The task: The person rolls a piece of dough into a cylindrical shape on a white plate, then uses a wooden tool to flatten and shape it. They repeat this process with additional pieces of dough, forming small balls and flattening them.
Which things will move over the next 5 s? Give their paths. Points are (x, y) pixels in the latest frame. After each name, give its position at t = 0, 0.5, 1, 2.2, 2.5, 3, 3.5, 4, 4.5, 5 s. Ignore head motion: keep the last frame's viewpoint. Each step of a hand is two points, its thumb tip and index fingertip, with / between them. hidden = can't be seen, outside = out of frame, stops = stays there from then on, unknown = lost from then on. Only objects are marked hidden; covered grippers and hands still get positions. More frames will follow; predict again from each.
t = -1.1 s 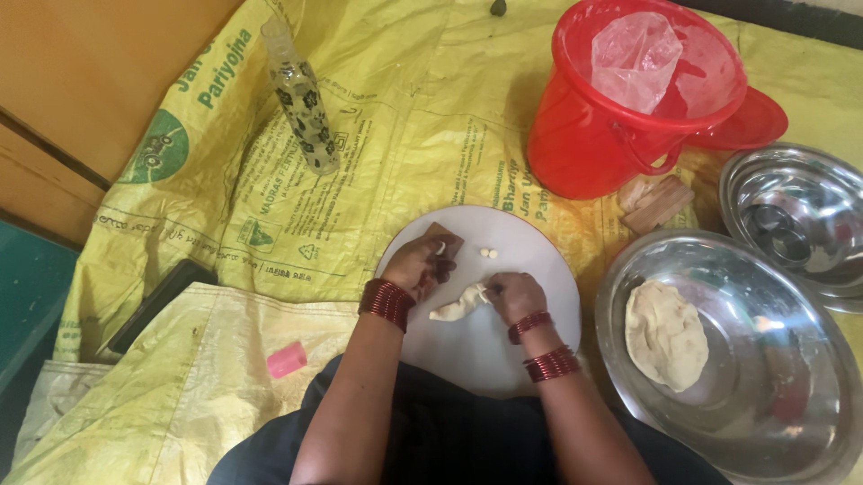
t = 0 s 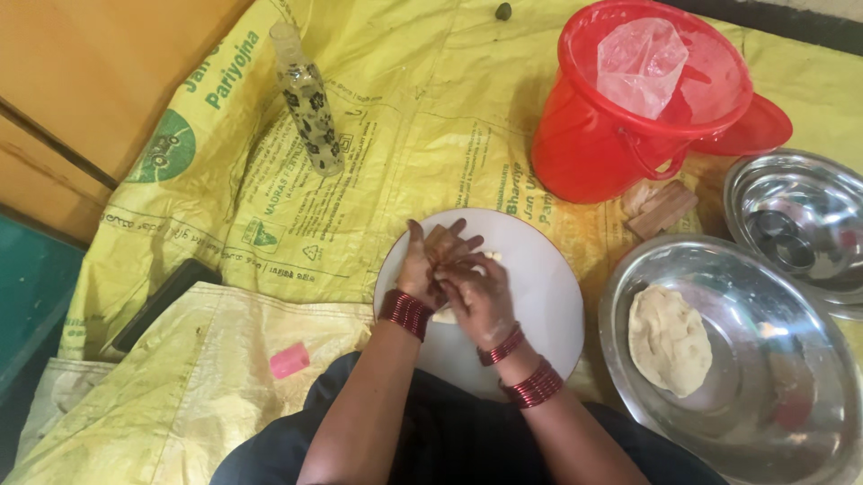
rolled dough strip: (445, 315) (445, 315) (445, 315) (445, 315) (445, 315) (463, 310) (464, 309) (457, 312) stops
small dough ball: (496, 257) (496, 257) (496, 257) (485, 279) (472, 270) (452, 257) (436, 260) (464, 268) (470, 281) (475, 294)
left hand: (401, 222)/(459, 224) (385, 225)/(446, 212) (390, 227)/(443, 219) (480, 262)/(487, 264) (474, 276)/(479, 277) (453, 254)/(462, 253) (437, 229)/(453, 238) (419, 221)/(472, 233) (404, 219)/(465, 214) (391, 231)/(444, 222)
right hand: (450, 283)/(444, 269) (445, 299)/(438, 257) (489, 275)/(493, 260) (490, 283)/(486, 273) (482, 282)/(481, 273) (490, 295)/(491, 288) (487, 297)/(495, 301) (466, 272)/(468, 258) (440, 313)/(447, 255) (455, 284)/(454, 274)

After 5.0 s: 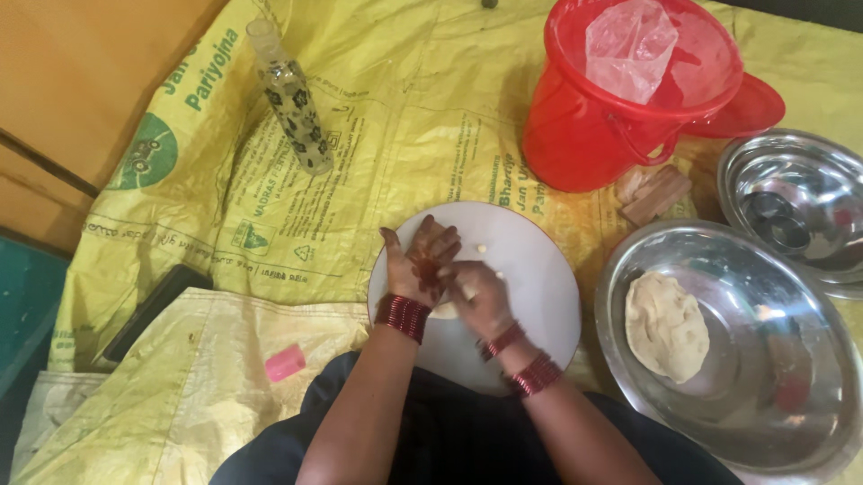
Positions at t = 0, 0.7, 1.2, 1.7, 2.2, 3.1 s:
rolled dough strip: (446, 310) (457, 304) (458, 306) (464, 304) (476, 309) hidden
small dough ball: (468, 290) hidden hidden hidden (498, 277) hidden
left hand: (380, 230)/(434, 219) (464, 271)/(468, 271) (479, 280)/(469, 272) (482, 281)/(467, 270) (474, 267)/(464, 277) (395, 220)/(462, 204)
right hand: (448, 281)/(446, 271) (484, 294)/(481, 287) (482, 294)/(483, 285) (490, 299)/(497, 286) (506, 310)/(501, 305) (439, 298)/(446, 241)

